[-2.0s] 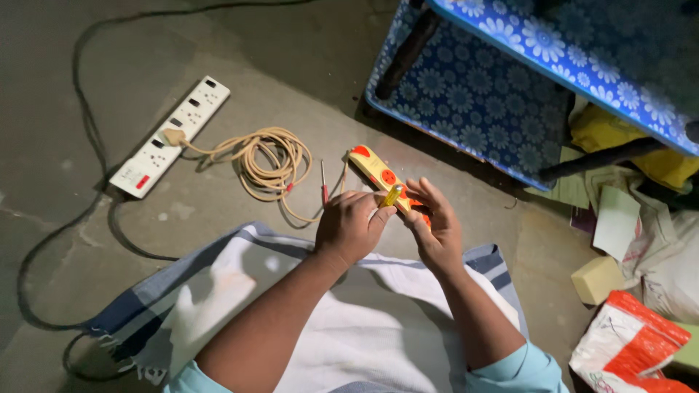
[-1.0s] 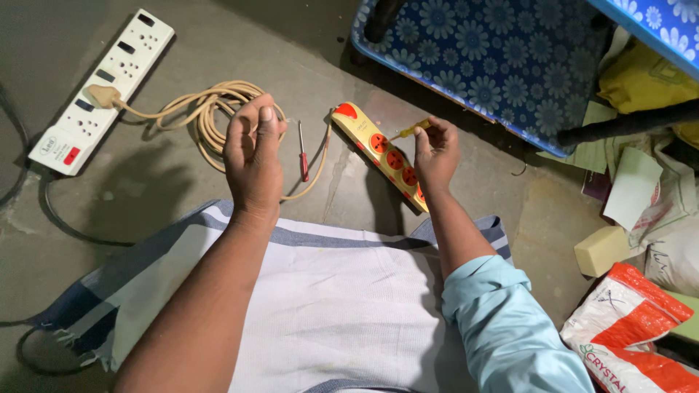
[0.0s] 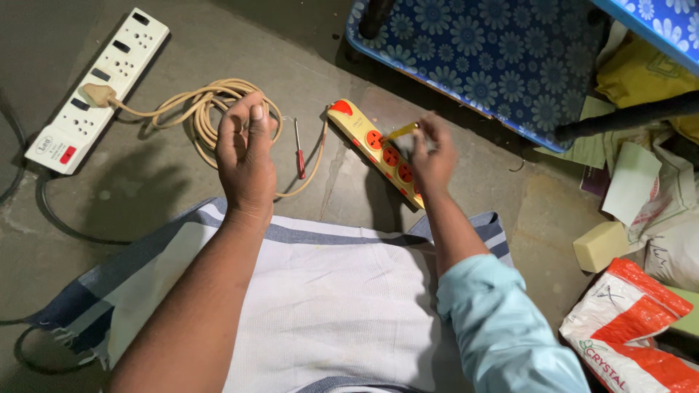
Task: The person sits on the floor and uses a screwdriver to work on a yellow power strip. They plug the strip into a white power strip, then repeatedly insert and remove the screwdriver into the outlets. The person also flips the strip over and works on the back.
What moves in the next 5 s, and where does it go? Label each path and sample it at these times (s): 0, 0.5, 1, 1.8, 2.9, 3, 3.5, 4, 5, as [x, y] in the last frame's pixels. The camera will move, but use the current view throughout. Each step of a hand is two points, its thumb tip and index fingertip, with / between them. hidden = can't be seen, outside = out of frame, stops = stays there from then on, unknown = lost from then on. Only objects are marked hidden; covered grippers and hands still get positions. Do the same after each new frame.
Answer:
yellow tester screwdriver: [401, 132] [403, 147] [402, 141] [407, 121] [392, 124] [392, 122] [410, 120] [418, 146] [406, 154]
left hand: [257, 110]/[262, 98] [265, 123]/[259, 104] [266, 111]/[265, 96] [276, 115]/[271, 100] [275, 113]/[271, 98] [276, 114]/[272, 99] [272, 112]/[269, 96] stops
right hand: [413, 124]/[428, 105] [533, 170]/[523, 182] [401, 138]/[404, 134] [408, 110]/[409, 111] [389, 117]/[394, 118] [389, 116]/[392, 118] [415, 108]/[420, 112] [420, 132]/[420, 134] [411, 145]/[413, 144]

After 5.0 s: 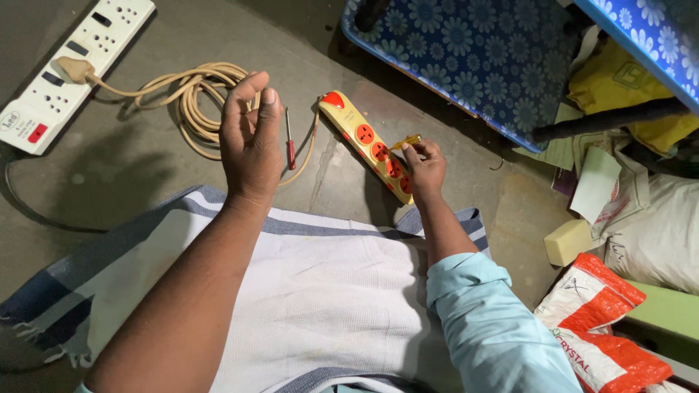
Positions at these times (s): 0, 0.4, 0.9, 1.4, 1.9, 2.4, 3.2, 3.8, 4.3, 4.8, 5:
yellow tester screwdriver: [402, 144] [406, 144] [398, 140] [406, 139] [448, 174] [399, 203] [386, 193] [384, 204] [429, 173] [417, 160] [416, 160]
left hand: [271, 94]/[266, 79] [272, 94]/[266, 79] [273, 94]/[267, 79] [272, 97]/[267, 82] [307, 126]/[292, 99] [385, 229]/[386, 206] [375, 209]/[365, 198] [374, 218]/[370, 205] [369, 197]/[360, 160] [350, 171]/[339, 132] [352, 172]/[342, 131]
right hand: [401, 138]/[403, 137] [406, 138]/[409, 136] [394, 136]/[399, 132] [410, 134]/[422, 131] [460, 174]/[454, 166] [401, 204]/[402, 186] [434, 204]/[422, 173] [385, 208]/[390, 194] [436, 176]/[445, 166] [419, 148]/[426, 144] [416, 149]/[423, 145]

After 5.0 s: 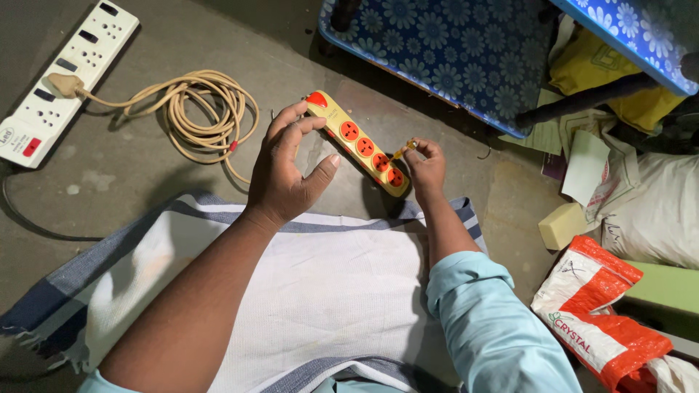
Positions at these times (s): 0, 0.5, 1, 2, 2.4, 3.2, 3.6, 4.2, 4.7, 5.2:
yellow tester screwdriver: [402, 151] [401, 154] [400, 155] [395, 151] [396, 150] [419, 161] [418, 161] [413, 163] [418, 164] [425, 169]
right hand: [401, 140]/[408, 136] [400, 144]/[405, 139] [400, 147]/[404, 141] [394, 146]/[398, 139] [395, 145]/[401, 138] [426, 148]/[428, 143] [425, 149]/[429, 145] [416, 153]/[421, 146] [425, 152]/[429, 147] [435, 156]/[435, 154]

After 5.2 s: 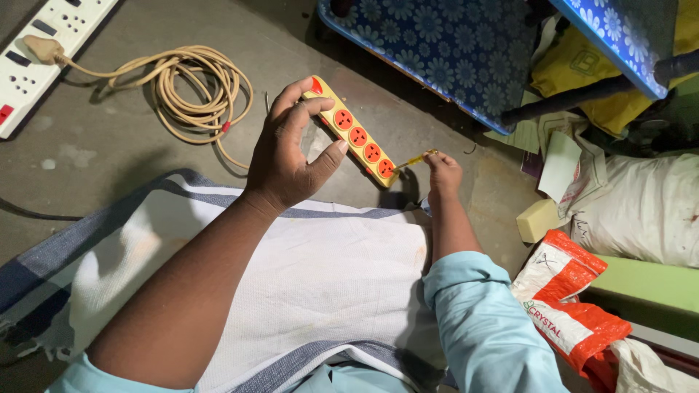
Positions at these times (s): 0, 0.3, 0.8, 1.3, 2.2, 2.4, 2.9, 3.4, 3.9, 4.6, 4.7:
right hand: [427, 147]/[426, 145] [419, 148]/[421, 146] [417, 150]/[417, 145] [420, 151]/[423, 149] [429, 130]/[427, 133] [420, 138]/[421, 135] [404, 154]/[408, 144] [413, 142]/[416, 137] [421, 139]/[426, 133] [426, 137]/[430, 140] [425, 137]/[428, 140]

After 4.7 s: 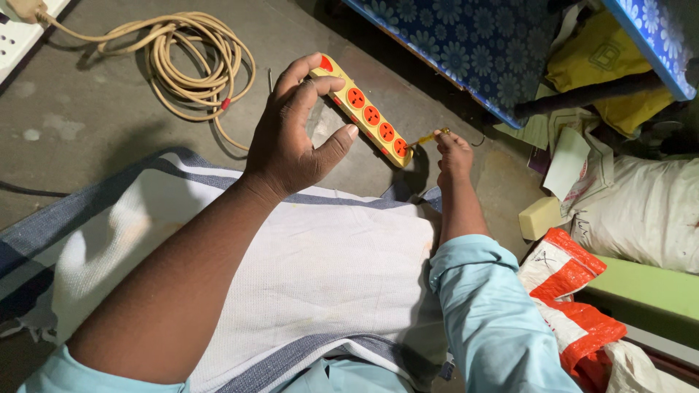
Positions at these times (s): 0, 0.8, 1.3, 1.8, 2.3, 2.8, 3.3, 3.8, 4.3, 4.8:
yellow tester screwdriver: [426, 139] [417, 137] [417, 138] [418, 137] [424, 131] [415, 126] [406, 127] [406, 126] [440, 116] [438, 132]
right hand: [434, 127]/[438, 130] [416, 131]/[426, 125] [416, 133]/[425, 127] [418, 135]/[426, 129] [430, 122]/[435, 117] [421, 114]/[429, 110] [405, 123]/[414, 117] [407, 122]/[416, 115] [451, 108]/[457, 107] [462, 122]/[452, 136]

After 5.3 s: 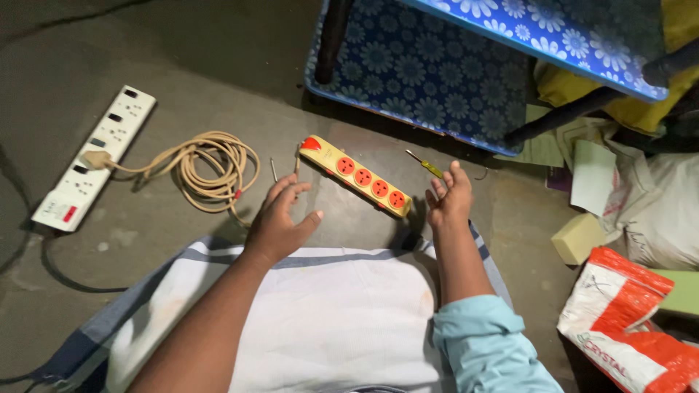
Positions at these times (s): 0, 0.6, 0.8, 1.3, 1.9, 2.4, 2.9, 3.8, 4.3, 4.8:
yellow power strip with orange sockets: [355, 175] [355, 175] [355, 175] [355, 175] [355, 175] [355, 175] [350, 179] [350, 164] [351, 186] [362, 194]
left hand: [319, 216]/[307, 185] [306, 232]/[292, 202] [306, 244]/[288, 215] [306, 251]/[288, 228] [305, 240]/[289, 216] [311, 248]/[292, 230] [294, 215]/[282, 207] [285, 176]/[290, 167] [318, 181]/[305, 177] [314, 185]/[309, 178]
right hand: [456, 163]/[454, 165] [345, 262]/[344, 227] [346, 260]/[344, 226] [336, 276]/[333, 242] [339, 263]/[351, 257] [339, 261]/[339, 241] [343, 200]/[353, 172] [342, 183]/[348, 148] [342, 206]/[344, 167] [335, 210]/[336, 170]

